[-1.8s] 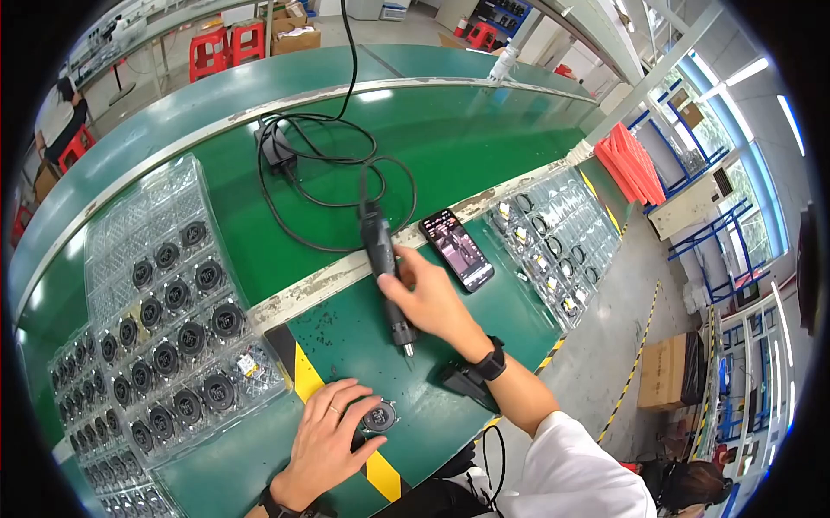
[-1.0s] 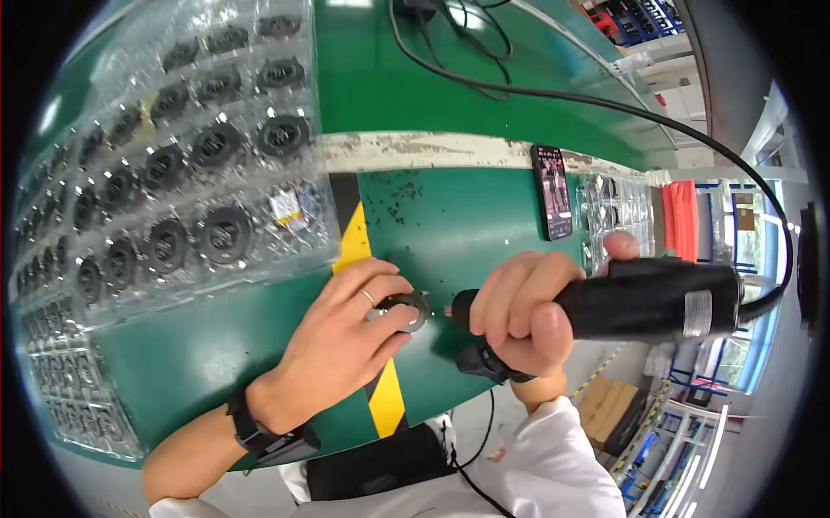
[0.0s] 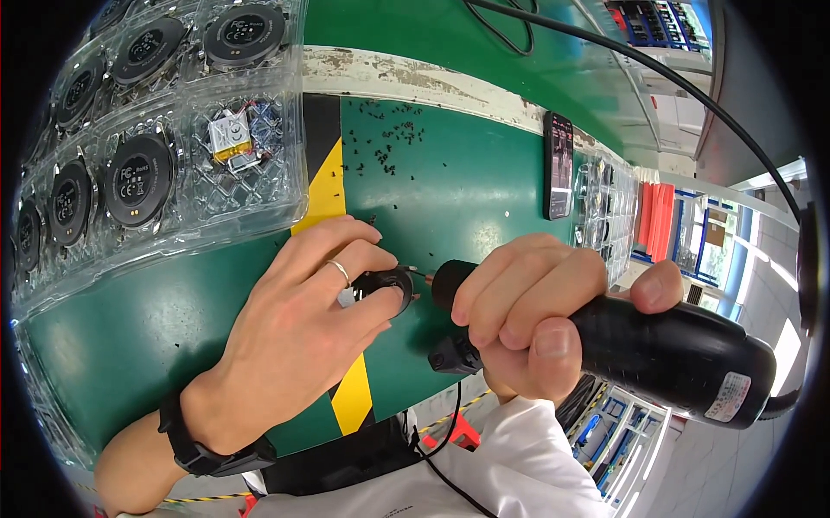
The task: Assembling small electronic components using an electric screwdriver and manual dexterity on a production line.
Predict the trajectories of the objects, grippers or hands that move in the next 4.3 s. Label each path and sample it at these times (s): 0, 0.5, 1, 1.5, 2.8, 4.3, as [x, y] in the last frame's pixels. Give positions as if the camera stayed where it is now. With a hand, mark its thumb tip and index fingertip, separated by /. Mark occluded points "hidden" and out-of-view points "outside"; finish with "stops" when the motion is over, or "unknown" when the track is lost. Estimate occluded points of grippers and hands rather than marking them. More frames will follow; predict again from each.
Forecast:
black corded electric screwdriver: [604, 332] [622, 333] [566, 151] [517, 130] [517, 130] [618, 329]
left hand: [372, 327]/[386, 303] [374, 326]/[390, 302] [371, 335]/[406, 287] [363, 326]/[394, 286] [378, 330]/[415, 273] [371, 328]/[421, 264]
right hand: [547, 351]/[667, 278] [592, 349]/[706, 256] [511, 152]/[548, 95] [529, 139]/[540, 112] [557, 143]/[609, 123] [581, 322]/[684, 218]

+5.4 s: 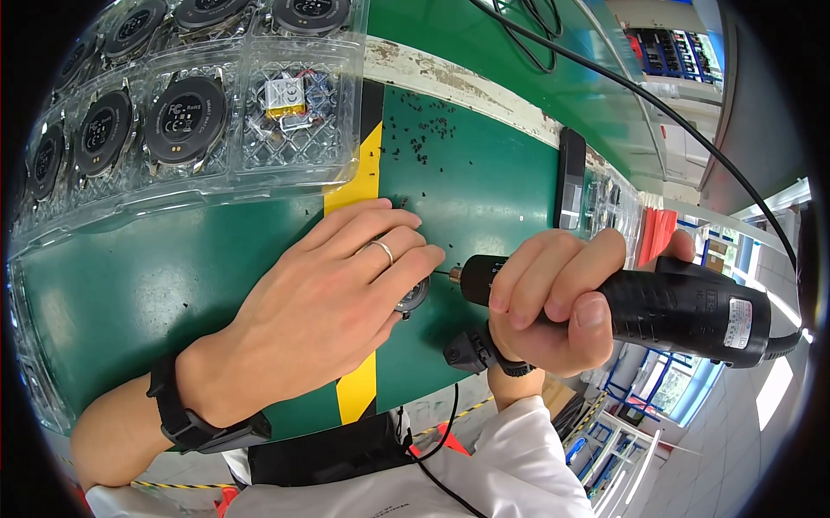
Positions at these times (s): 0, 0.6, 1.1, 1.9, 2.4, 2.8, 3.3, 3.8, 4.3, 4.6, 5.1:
black corded electric screwdriver: [615, 303] [611, 304] [608, 306] [609, 319] [609, 333] [602, 315] [595, 320] [598, 344] [577, 361] [572, 361] [561, 375]
round black smartwatch case: hidden [406, 290] [407, 288] [407, 289] [405, 270] [403, 269] [404, 270] [404, 269] [402, 273] [402, 269] [398, 268]
right hand: [597, 307]/[695, 200] [598, 315]/[670, 222] [603, 320]/[648, 245] [597, 327]/[684, 244] [596, 361]/[704, 235] [596, 340]/[687, 213] [585, 345]/[685, 240] [567, 378]/[685, 302] [548, 411]/[690, 291] [534, 421]/[687, 289] [525, 428]/[670, 328]

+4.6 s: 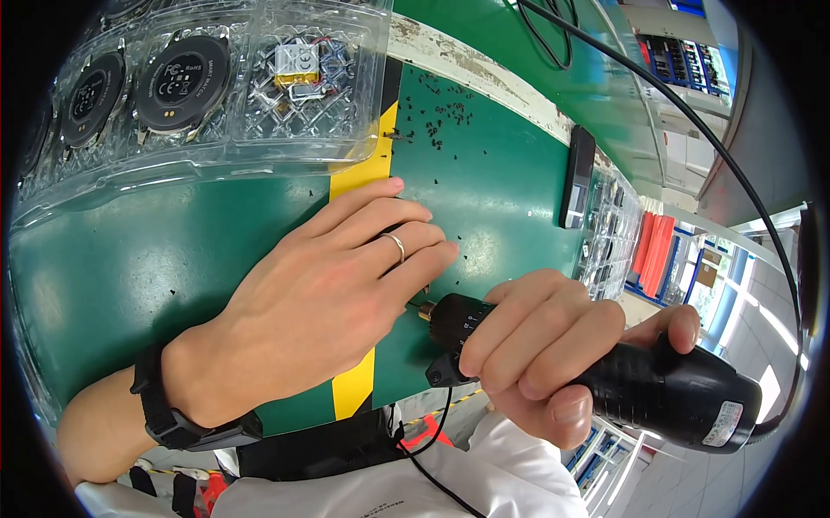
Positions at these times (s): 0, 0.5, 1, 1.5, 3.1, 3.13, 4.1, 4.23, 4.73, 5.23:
black corded electric screwdriver: [597, 369] [586, 383] [589, 379] [616, 352] [611, 346] [610, 344] [596, 350] [594, 353] [591, 358] [591, 361]
round black smartwatch case: [406, 259] [402, 258] [398, 255] hidden [406, 257] [406, 256] [396, 245] stops
left hand: [384, 306]/[448, 253] [381, 300]/[441, 255] [380, 298]/[438, 254] [383, 306]/[434, 259] [400, 315]/[419, 291] [399, 313]/[416, 290] [382, 287]/[431, 260] stops
right hand: [548, 428]/[709, 302] [540, 435]/[691, 340] [548, 428]/[690, 341] [580, 390]/[711, 285] [619, 396]/[717, 279] [618, 392]/[715, 275] [581, 408]/[711, 285] [579, 410]/[708, 293] [576, 408]/[697, 305] [576, 410]/[692, 314]

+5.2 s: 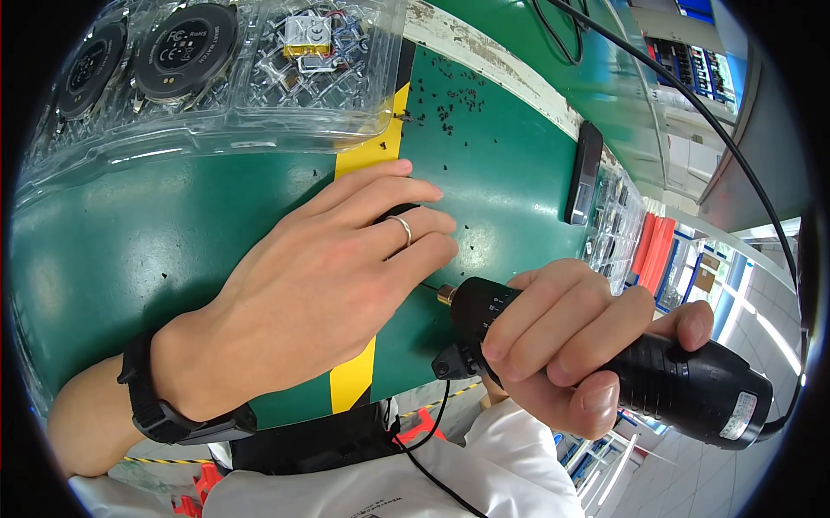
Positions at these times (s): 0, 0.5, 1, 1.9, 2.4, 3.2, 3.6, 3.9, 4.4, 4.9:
black corded electric screwdriver: [611, 360] [606, 366] [604, 370] [599, 370] [602, 368] [628, 321] stops
round black smartwatch case: [403, 231] [404, 231] [403, 232] [406, 229] [410, 248] [416, 278] stops
left hand: [390, 274]/[437, 248] [393, 274]/[435, 249] [392, 277]/[434, 252] [394, 276]/[433, 253] [392, 280]/[442, 239] [388, 303]/[460, 225] [388, 302]/[456, 232] stops
right hand: [593, 411]/[713, 314] [582, 419]/[712, 318] [582, 424]/[712, 325] [579, 429]/[698, 331] [594, 417]/[713, 320] [635, 358]/[734, 266] [635, 359]/[732, 263] [636, 357]/[733, 263] [637, 360]/[725, 274] [633, 358]/[715, 279]

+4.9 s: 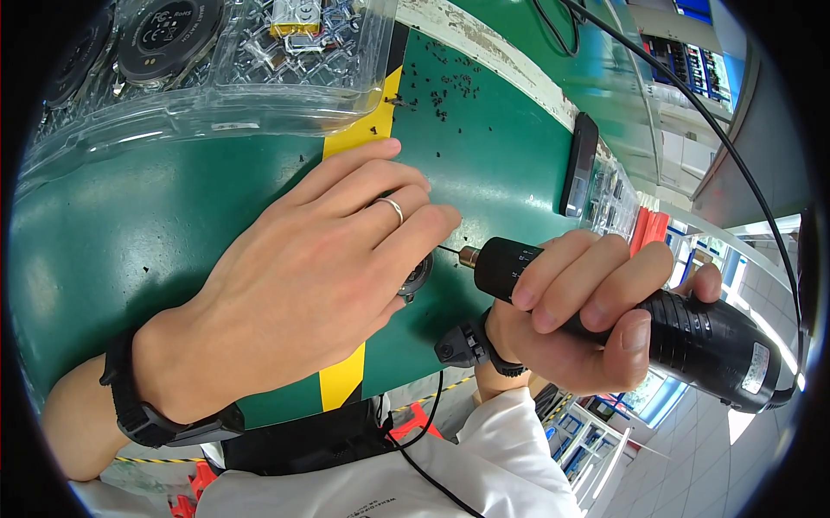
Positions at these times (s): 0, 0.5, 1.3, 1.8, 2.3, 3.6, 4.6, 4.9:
black corded electric screwdriver: [626, 315] [652, 224] [568, 144] stops
round black smartwatch case: [409, 272] [413, 276] [416, 295] [393, 265] [385, 256] [400, 210] [410, 248] [407, 246]
left hand: [384, 297]/[449, 228] [376, 298]/[456, 234] [387, 330]/[429, 243] [366, 262]/[394, 217] [371, 258]/[403, 241] [366, 220]/[374, 202] [364, 213]/[391, 202] [362, 217]/[385, 205]
right hand: [638, 352]/[722, 270] [668, 229]/[698, 150] [489, 219]/[438, 125] [406, 281]/[341, 182] [387, 302]/[348, 195] [369, 268]/[390, 151] [392, 301]/[429, 158] [388, 301]/[414, 168]

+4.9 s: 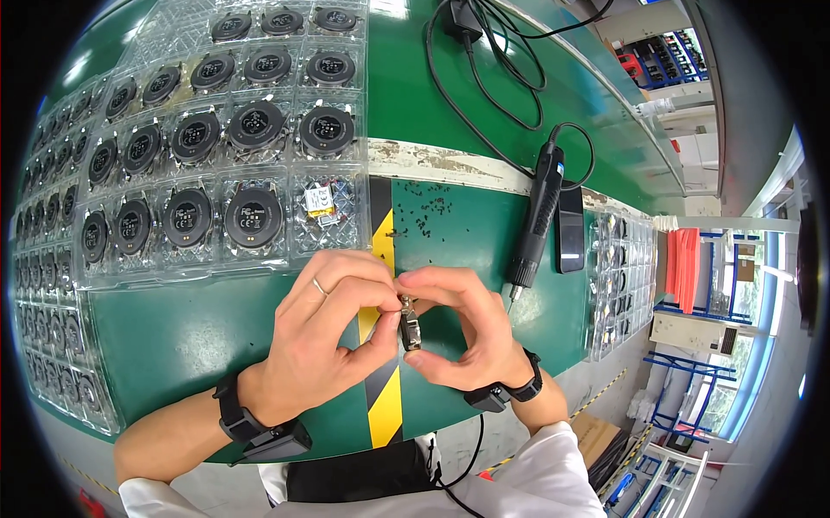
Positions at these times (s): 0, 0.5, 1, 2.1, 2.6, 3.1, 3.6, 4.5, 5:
round black smartwatch case: [410, 324] [411, 324] [415, 331] [412, 325] [456, 306] [446, 310] [428, 315] [437, 314] [436, 315]
right hand: [408, 360]/[406, 278] [406, 349]/[405, 288] [406, 353]/[409, 287] [410, 356]/[406, 284] [473, 322]/[437, 260] [487, 318]/[431, 255] [439, 358]/[425, 265] [445, 351]/[433, 274] [447, 350]/[442, 296]

